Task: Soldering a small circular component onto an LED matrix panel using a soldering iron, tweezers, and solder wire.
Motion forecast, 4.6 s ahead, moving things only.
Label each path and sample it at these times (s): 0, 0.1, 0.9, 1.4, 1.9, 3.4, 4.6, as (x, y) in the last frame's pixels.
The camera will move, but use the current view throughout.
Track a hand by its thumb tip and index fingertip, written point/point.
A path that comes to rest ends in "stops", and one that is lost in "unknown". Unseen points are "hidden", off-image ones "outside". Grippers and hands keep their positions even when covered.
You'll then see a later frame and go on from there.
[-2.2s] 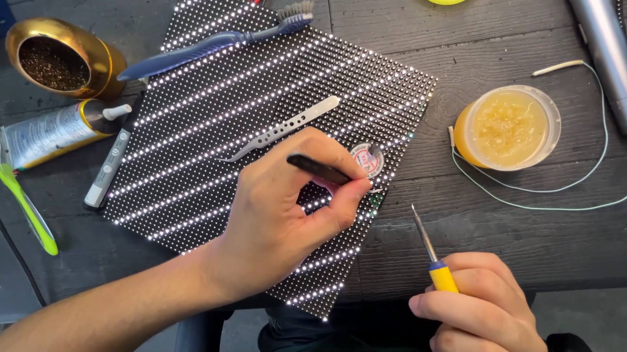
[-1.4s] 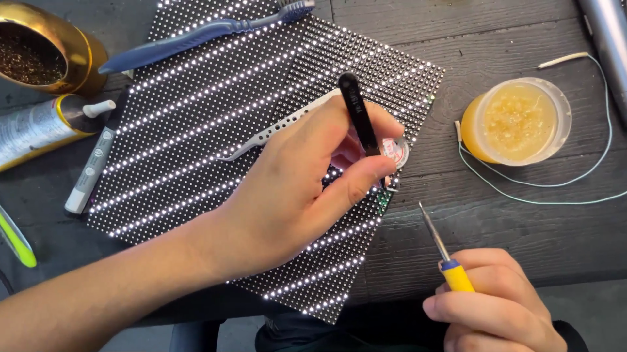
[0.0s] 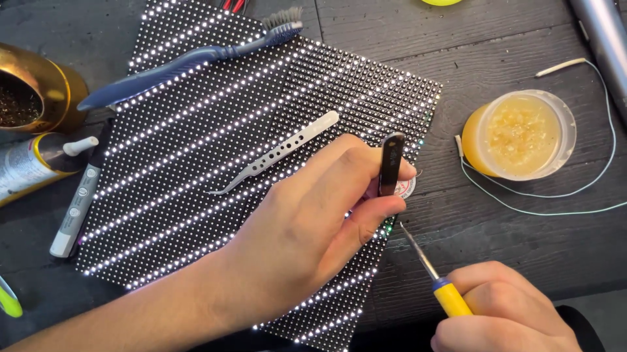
yellow and blue soldering iron: (452, 298) (452, 298) (440, 292) (442, 291) (441, 291) (436, 289) (435, 287)
right hand: (440, 334)/outside (441, 333)/outside (427, 325)/outside (433, 327)/(424, 351) (439, 334)/(418, 343) (432, 333)/(415, 344) (428, 328)/(413, 339)

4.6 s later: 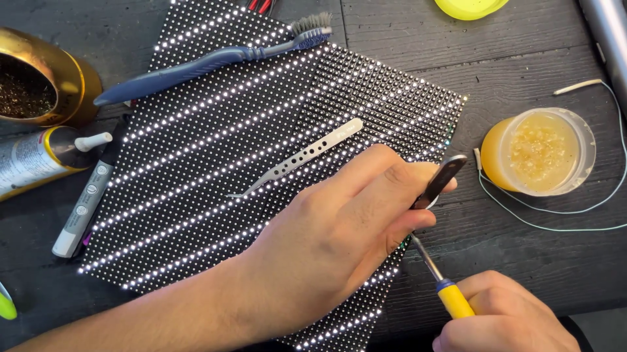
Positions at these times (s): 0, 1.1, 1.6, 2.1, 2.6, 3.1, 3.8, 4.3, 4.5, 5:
yellow and blue soldering iron: (456, 300) (453, 301) (453, 301) (454, 301) (455, 302) (485, 307) (463, 303) (457, 301) stops
right hand: (451, 342)/outside (443, 337)/outside (449, 342)/outside (447, 341)/outside (451, 340)/outside outside (452, 351)/(440, 348) (448, 346)/outside (444, 337)/outside (442, 341)/outside

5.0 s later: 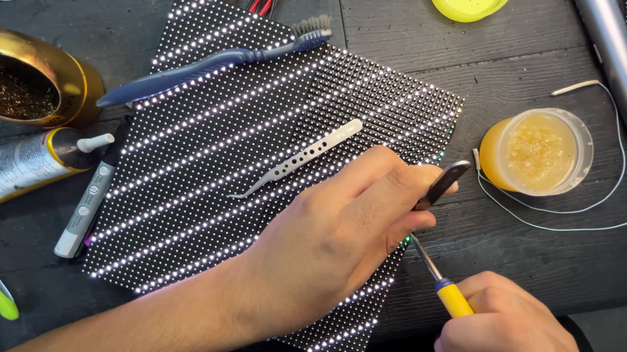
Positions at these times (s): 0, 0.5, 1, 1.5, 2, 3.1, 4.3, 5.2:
black tweezers: (436, 193) (436, 192) (434, 193) (430, 192) (430, 196) (425, 194) (414, 208) (362, 187)
yellow and blue soldering iron: (454, 299) (454, 300) (460, 305) (465, 307) (458, 303) (452, 304) (524, 318) outside
left hand: (423, 218)/(448, 181) (424, 218)/(453, 181) (427, 220)/(454, 185) (427, 217)/(454, 185) (426, 220)/(457, 186) (433, 219)/(462, 181) (445, 240)/(450, 210) (445, 218)/(460, 190)
right hand: (441, 339)/outside (442, 333)/outside outside/(441, 347) (457, 346)/(443, 350) (446, 346)/outside outside outside outside

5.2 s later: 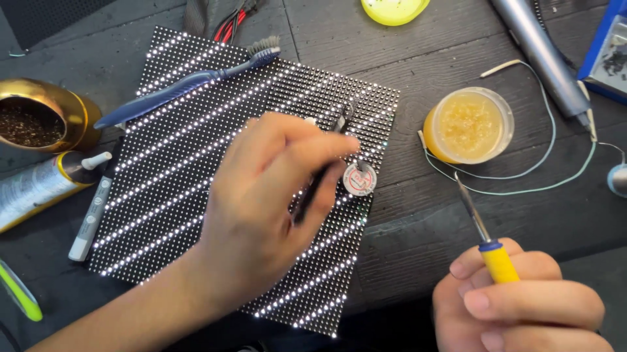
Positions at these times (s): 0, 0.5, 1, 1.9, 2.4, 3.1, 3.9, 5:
black tweezers: (319, 171) (308, 140) (307, 131) stops
yellow and blue soldering iron: (501, 266) (561, 297) (417, 299) (365, 276) (359, 264) (344, 263) (342, 263) (321, 254)
blue spool of solder wire: hidden outside outside (516, 248) (479, 236) (442, 232) (473, 234) (453, 219)
left hand: (338, 166)/(343, 142) (395, 224)/(413, 223) (385, 351)/(425, 329) (346, 340)/(351, 316) (343, 333)/(365, 287) (335, 326)/(359, 284) (342, 311)/(342, 298) (324, 300)/(319, 301)
right hand: (527, 331)/(495, 341) outside/(551, 276) (599, 328)/outside (474, 267)/(559, 238) (456, 252)/(471, 225) (400, 212)/(414, 224) (414, 204)/(449, 231) (434, 246)/(426, 225)

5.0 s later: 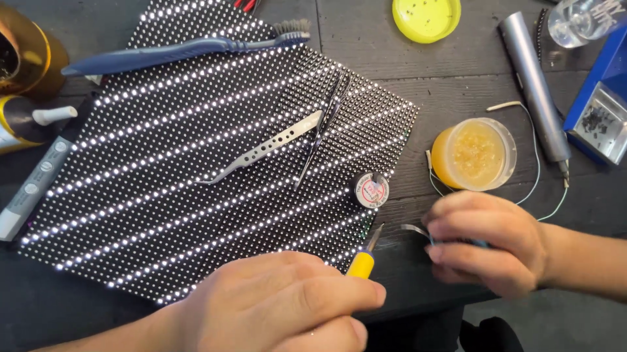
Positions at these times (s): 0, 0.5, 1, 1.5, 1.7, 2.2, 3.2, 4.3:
yellow and blue soldering iron: (359, 269) (357, 259) (361, 248) (364, 248) (364, 250) (366, 255) (369, 253) (372, 254)
blue spool of solder wire: (462, 242) (456, 234) hidden hidden hidden hidden hidden (451, 235)
left hand: (362, 322)/(354, 322) (364, 298)/(373, 281) (363, 283)/(374, 268) (366, 287)/(377, 271) (366, 288)/(379, 271) (364, 300)/(381, 273) (369, 296)/(385, 275) (369, 297)/(385, 276)
right hand: (440, 267)/(438, 246) (431, 257)/(416, 234) (428, 257)/(413, 232) (427, 254)/(411, 231) (430, 257)/(411, 231) (427, 255)/(414, 231) (432, 255)/(414, 231) (422, 244)/(438, 220)

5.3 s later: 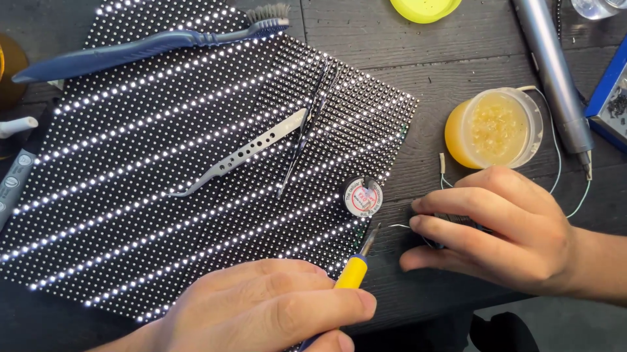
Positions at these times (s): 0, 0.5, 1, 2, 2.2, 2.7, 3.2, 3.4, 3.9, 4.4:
black tweezers: (310, 121) (310, 121) (310, 121) (310, 121) (310, 121) (310, 121) (292, 161) (297, 159) (348, 126) outside
yellow and blue soldering iron: (351, 274) (349, 275) (350, 275) (351, 291) (349, 292) outside outside outside outside outside
blue spool of solder wire: (443, 232) (456, 235) (444, 240) (437, 231) stops
left hand: (350, 329)/(367, 303) (349, 325)/(366, 300) (349, 327)/(367, 300) (347, 349)/(365, 320) (346, 348)/(365, 324) outside outside outside outside outside
right hand: (405, 259)/(422, 223) (408, 254)/(417, 226) (412, 283)/(410, 243) (406, 217)/(410, 218) (459, 214)/(432, 197) (427, 268)/(429, 231) (322, 156)/(280, 157) (320, 140)/(309, 143) (384, 138)/(385, 109) (545, 349)/(531, 324)

